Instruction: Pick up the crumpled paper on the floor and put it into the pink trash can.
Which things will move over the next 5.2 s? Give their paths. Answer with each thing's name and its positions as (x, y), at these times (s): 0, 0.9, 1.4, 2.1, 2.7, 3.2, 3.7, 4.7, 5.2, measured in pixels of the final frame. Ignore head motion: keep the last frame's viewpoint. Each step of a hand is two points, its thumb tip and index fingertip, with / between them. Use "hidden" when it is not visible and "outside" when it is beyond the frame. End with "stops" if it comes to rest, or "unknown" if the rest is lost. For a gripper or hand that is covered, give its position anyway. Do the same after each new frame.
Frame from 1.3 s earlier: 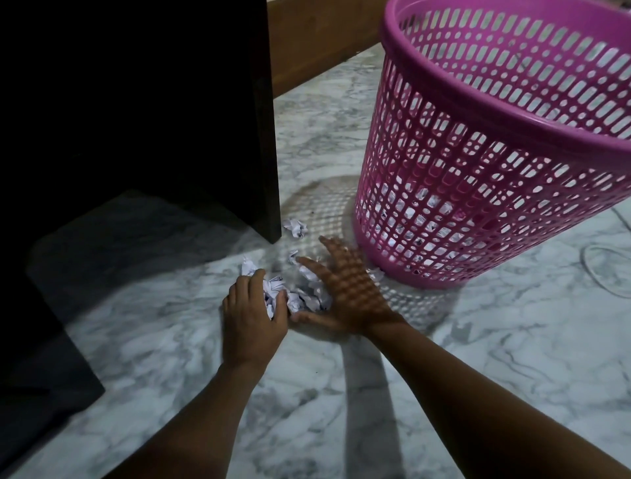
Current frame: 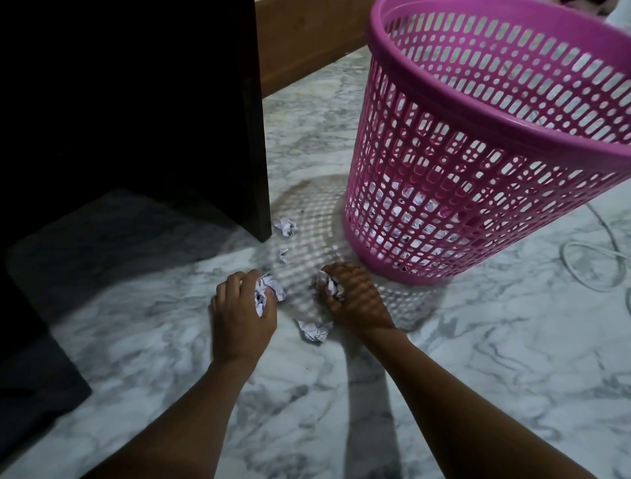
pink plastic trash can: (473, 148) (473, 148) (473, 148) (473, 148) (473, 148) (473, 148) (473, 148) (469, 155) (451, 194)
bunch of crumpled white paper: (265, 291) (262, 294) (261, 297) (261, 295) (260, 297) (249, 281) (316, 29) hidden hidden
crumpled white paper ball: (330, 284) (309, 340) (313, 252) (303, 223) (302, 250) (311, 224) outside hidden hidden
crumpled white paper ball: (314, 332) (291, 336) (305, 247) (297, 217) (297, 233) (307, 197) outside hidden hidden
crumpled white paper ball: (285, 227) (285, 227) (285, 227) (281, 223) (290, 244) (289, 216) outside hidden hidden
left hand: (265, 294)/(258, 277) (267, 299)/(268, 283) (263, 299)/(267, 284) (265, 300)/(266, 285) (267, 295)/(262, 292) (269, 290)/(259, 289) (355, 7)/(335, 26) (427, 56)/(377, 9) (328, 71)/(320, 62)
right hand: (320, 288)/(324, 275) (287, 339)/(290, 322) (293, 246)/(299, 242) (286, 221)/(291, 207) (288, 252)/(294, 242) (288, 229)/(289, 230) outside (587, 79)/(609, 44) (626, 56)/outside

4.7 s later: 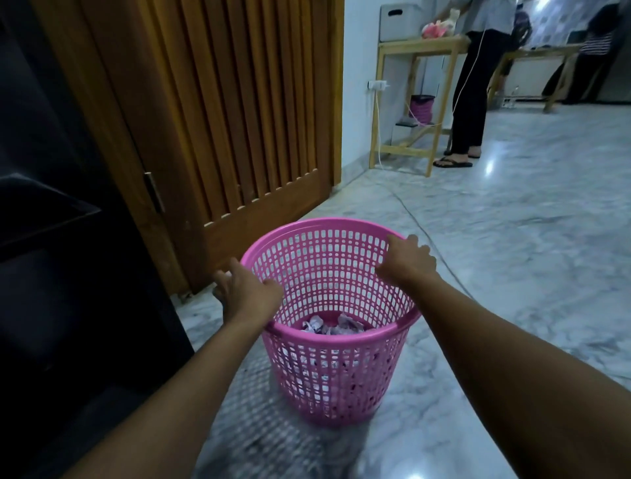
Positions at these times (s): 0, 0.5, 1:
pink plastic trash can: (332, 318) (302, 359) (194, 469)
left hand: (270, 282)/(241, 263) (184, 331)/(187, 321) outside
right hand: (377, 268)/(388, 244) (362, 273)/(385, 265) (263, 322)/(281, 328)

